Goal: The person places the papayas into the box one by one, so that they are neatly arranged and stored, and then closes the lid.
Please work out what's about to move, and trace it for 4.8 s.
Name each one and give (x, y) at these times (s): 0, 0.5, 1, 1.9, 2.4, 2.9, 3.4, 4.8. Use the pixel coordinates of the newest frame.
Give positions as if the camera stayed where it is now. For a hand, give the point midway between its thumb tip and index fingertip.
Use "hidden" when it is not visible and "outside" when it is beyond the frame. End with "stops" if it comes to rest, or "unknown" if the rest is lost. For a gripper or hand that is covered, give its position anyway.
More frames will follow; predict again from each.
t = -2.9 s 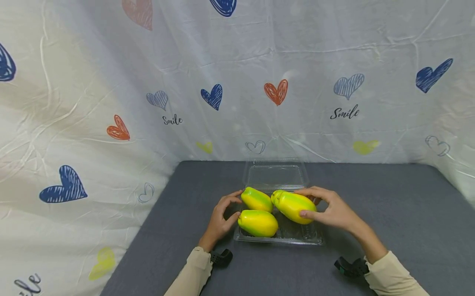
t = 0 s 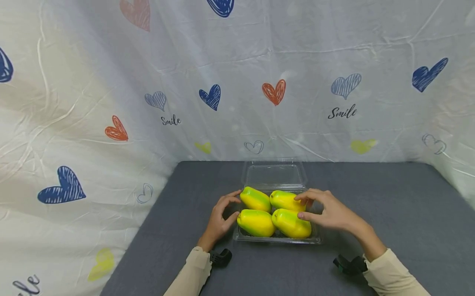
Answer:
right hand: (295, 209) (302, 196) (305, 190) (305, 177) (301, 174) (298, 171) (298, 170) (300, 165)

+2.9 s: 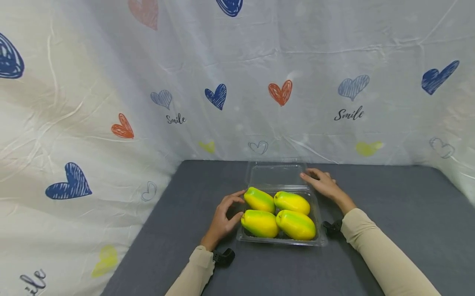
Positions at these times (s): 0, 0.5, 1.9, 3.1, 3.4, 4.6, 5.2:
right hand: (303, 172) (303, 171) (305, 166) (312, 178) (315, 180) (327, 189) (325, 194)

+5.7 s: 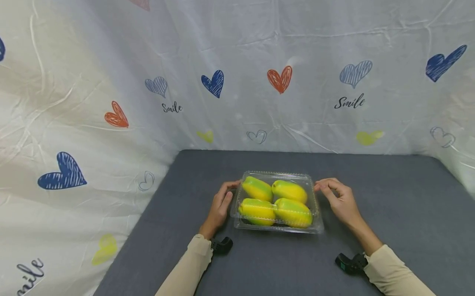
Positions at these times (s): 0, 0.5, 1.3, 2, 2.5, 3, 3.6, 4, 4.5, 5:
clear plastic clamshell box: (278, 203) (278, 202) (278, 200) (277, 198) (279, 197) (281, 194) (282, 189) (282, 187) (282, 188) (284, 195)
left hand: (234, 189) (238, 192) (238, 193) (238, 195) (241, 200) (243, 200) (245, 203) (244, 207) (245, 207) (243, 214)
right hand: (317, 188) (315, 190) (315, 195) (315, 200) (316, 200) (317, 198) (316, 205) (316, 213) (318, 214) (324, 222)

